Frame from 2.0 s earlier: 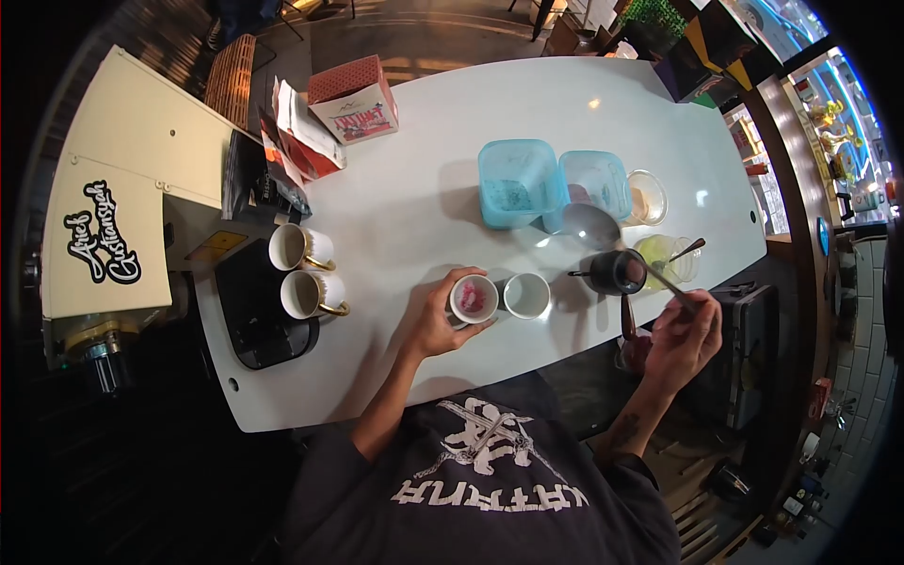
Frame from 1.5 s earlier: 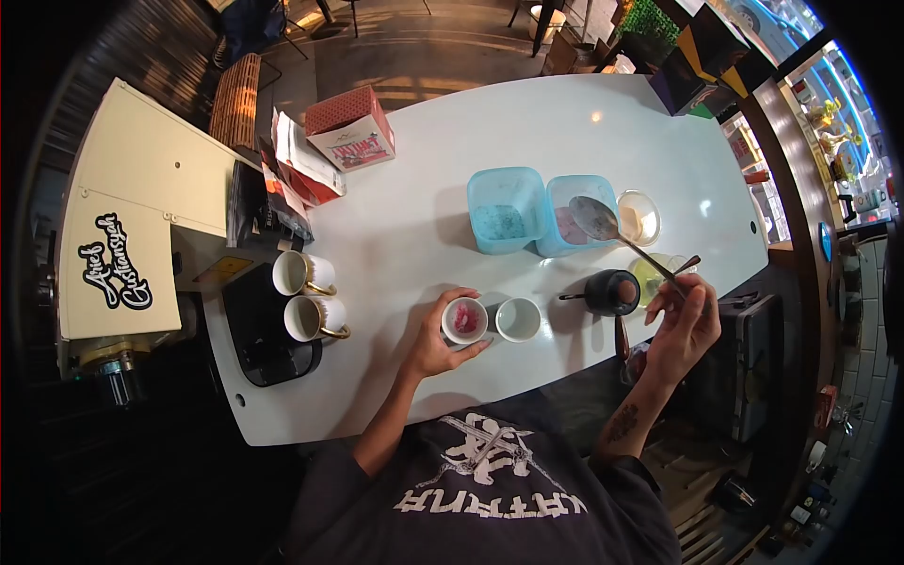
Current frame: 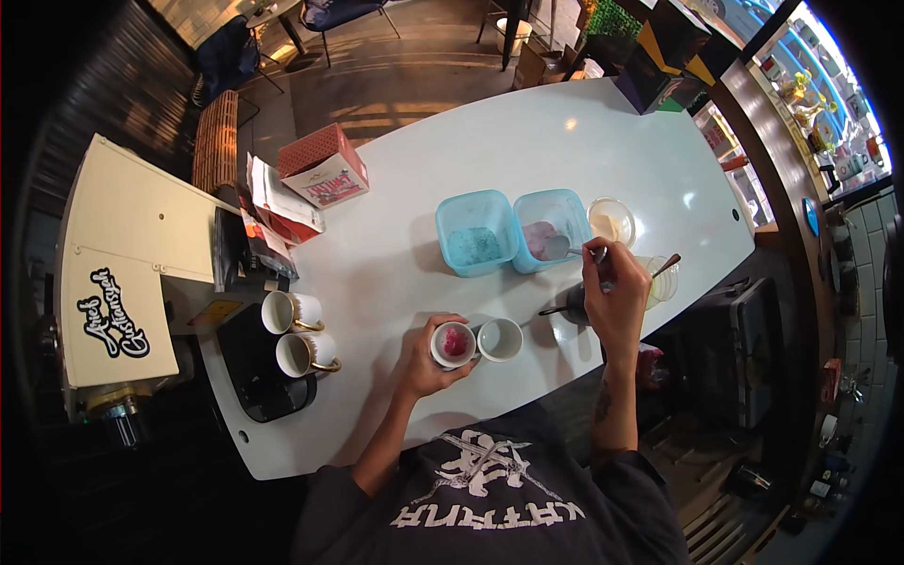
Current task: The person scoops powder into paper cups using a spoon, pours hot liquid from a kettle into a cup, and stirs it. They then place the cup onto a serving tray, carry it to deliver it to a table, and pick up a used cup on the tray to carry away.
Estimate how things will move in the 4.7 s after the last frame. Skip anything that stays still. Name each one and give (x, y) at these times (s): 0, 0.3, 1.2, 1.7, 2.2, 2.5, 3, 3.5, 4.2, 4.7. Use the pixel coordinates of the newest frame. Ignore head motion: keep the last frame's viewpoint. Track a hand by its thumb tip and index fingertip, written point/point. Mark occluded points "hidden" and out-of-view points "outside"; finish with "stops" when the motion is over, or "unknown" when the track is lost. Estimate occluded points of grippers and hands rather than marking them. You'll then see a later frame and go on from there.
large metal spoon: (576, 250) (575, 244) (572, 234) (563, 230) (559, 231) (559, 231) (584, 230) (602, 244) (595, 317) (572, 334)
right hand: (587, 253)/(589, 248) (581, 249)/(584, 242) (583, 246)/(586, 234) (570, 243)/(574, 227) (569, 245)/(572, 228) (573, 242)/(575, 227) (622, 236)/(616, 230) (661, 252)/(652, 247) (667, 321)/(657, 314) (635, 335)/(624, 329)

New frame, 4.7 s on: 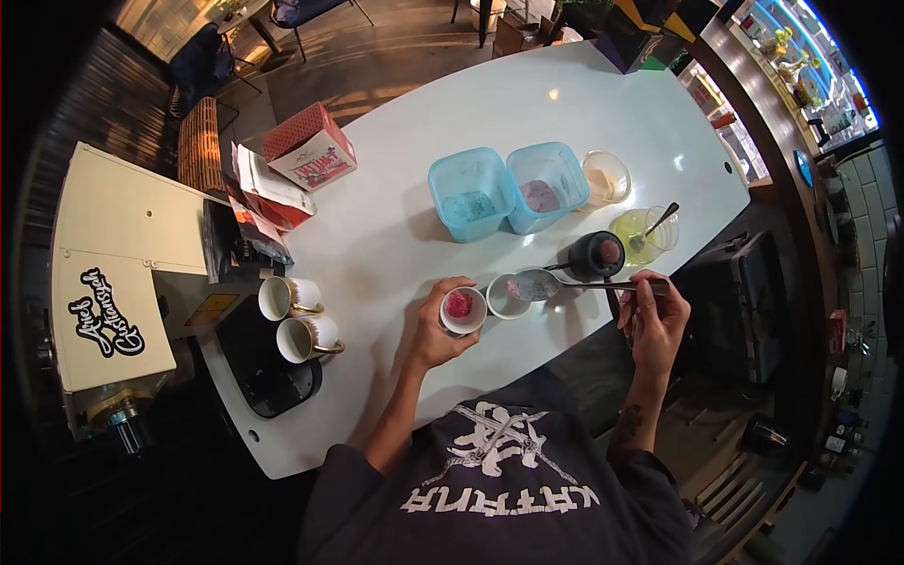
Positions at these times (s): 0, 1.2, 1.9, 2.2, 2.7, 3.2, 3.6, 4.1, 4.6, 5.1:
large metal spoon: (579, 285) (615, 203) (565, 187) (554, 187) (550, 184) (546, 188) (571, 192) (593, 208) (591, 280) (576, 291)
right hand: (643, 280)/(632, 276) (681, 219)/(673, 207) (586, 178)/(588, 172) (574, 179)/(575, 167) (569, 177)/(567, 164) (567, 183)/(569, 169) (611, 183)/(610, 179) (660, 209)/(654, 207) (656, 275)/(651, 269) (626, 299)/(623, 290)

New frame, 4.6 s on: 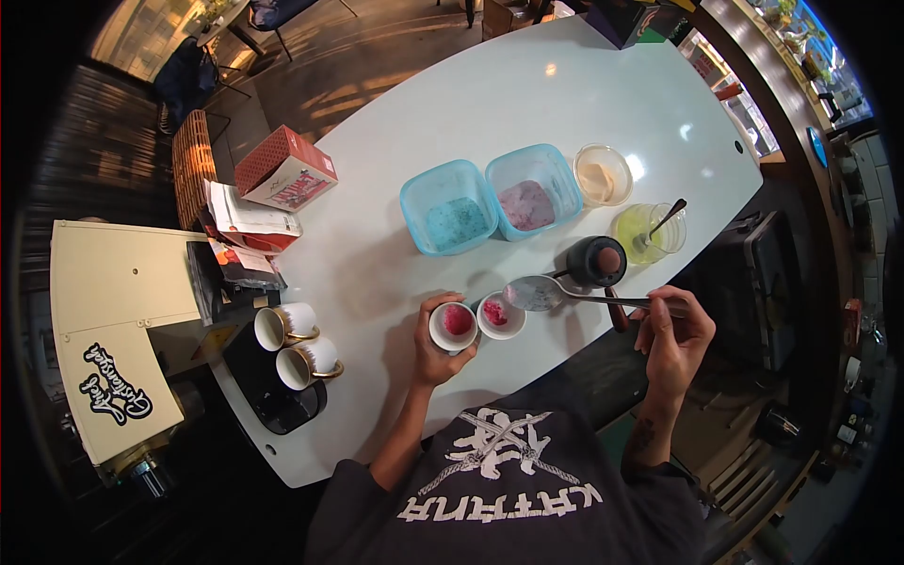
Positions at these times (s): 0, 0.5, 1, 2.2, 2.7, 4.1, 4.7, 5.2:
large metal spoon: (586, 298) (570, 311) (593, 294) (557, 209) stops
black gooseneck kettle: (596, 263) (596, 263) (596, 263) (596, 263) (596, 263) (591, 282) (602, 282) (609, 281)
right hand: (656, 300)/(650, 292) (621, 327)/(618, 318) (662, 306)/(659, 295) (601, 319)/(621, 265) (606, 307)/(618, 253) (607, 325)/(610, 275) (615, 324)/(619, 277) (621, 322)/(625, 274)

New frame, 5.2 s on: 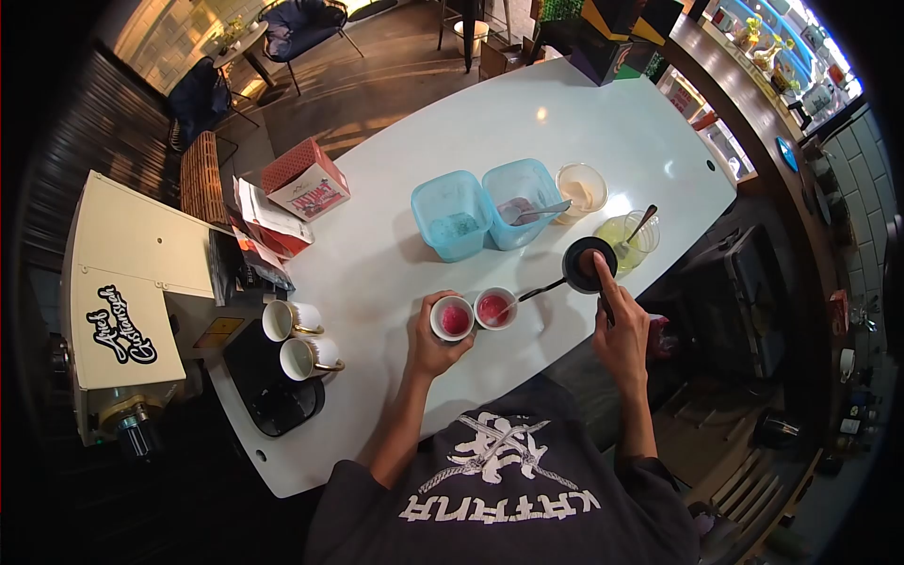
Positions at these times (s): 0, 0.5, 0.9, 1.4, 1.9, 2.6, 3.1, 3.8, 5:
black gooseneck kettle: (589, 266) (582, 267) (587, 257) (580, 265) (583, 263) (579, 266) (574, 278) (577, 273) (577, 271)
white paper cup: (452, 318) (451, 317) (451, 317) (452, 318) (451, 317) (452, 318) (444, 315) (432, 310) (432, 310)
left hand: (475, 332)/(453, 296) (474, 331)/(452, 297) (475, 331)/(453, 297) (475, 331)/(454, 297) (475, 331)/(453, 297) (475, 331)/(454, 296) (468, 329)/(447, 293) (497, 345)/(484, 293) (518, 319)/(488, 281)
right hand: (603, 306)/(601, 254) (600, 309)/(592, 257) (604, 300)/(599, 247) (598, 306)/(588, 255) (602, 306)/(593, 253) (596, 306)/(596, 251) (592, 314)/(603, 257) (579, 310)/(607, 262) (652, 219)/(656, 217)

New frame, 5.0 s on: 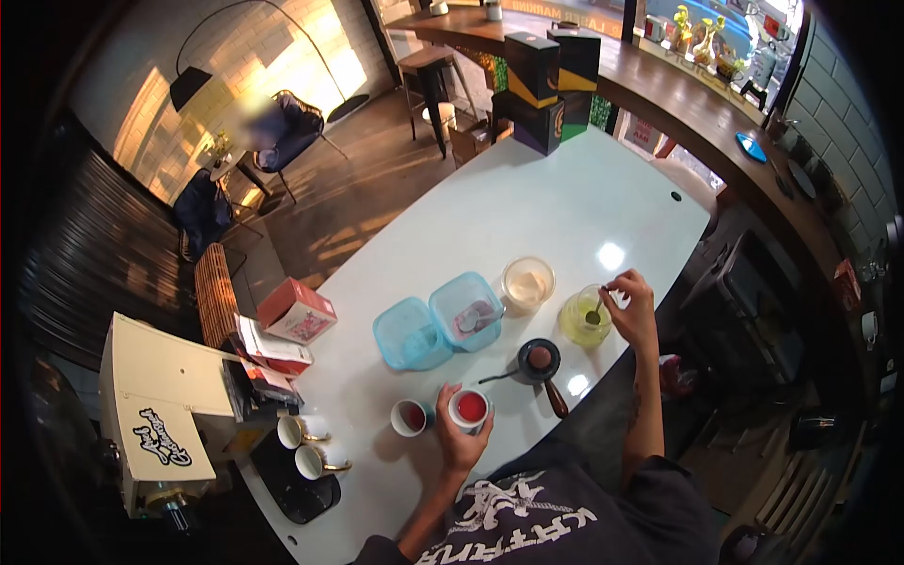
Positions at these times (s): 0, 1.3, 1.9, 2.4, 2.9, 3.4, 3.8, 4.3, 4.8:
small metal spoon: (597, 307) (484, 401) (473, 399) (472, 398) (474, 408) (472, 407) (467, 399) stops
right hand: (603, 291)/(607, 287) (506, 396)/(500, 388) (482, 413)/(474, 400) (486, 415)/(473, 400) (493, 421)/(478, 407) (492, 420)/(471, 406) (485, 414)/(467, 397) stops

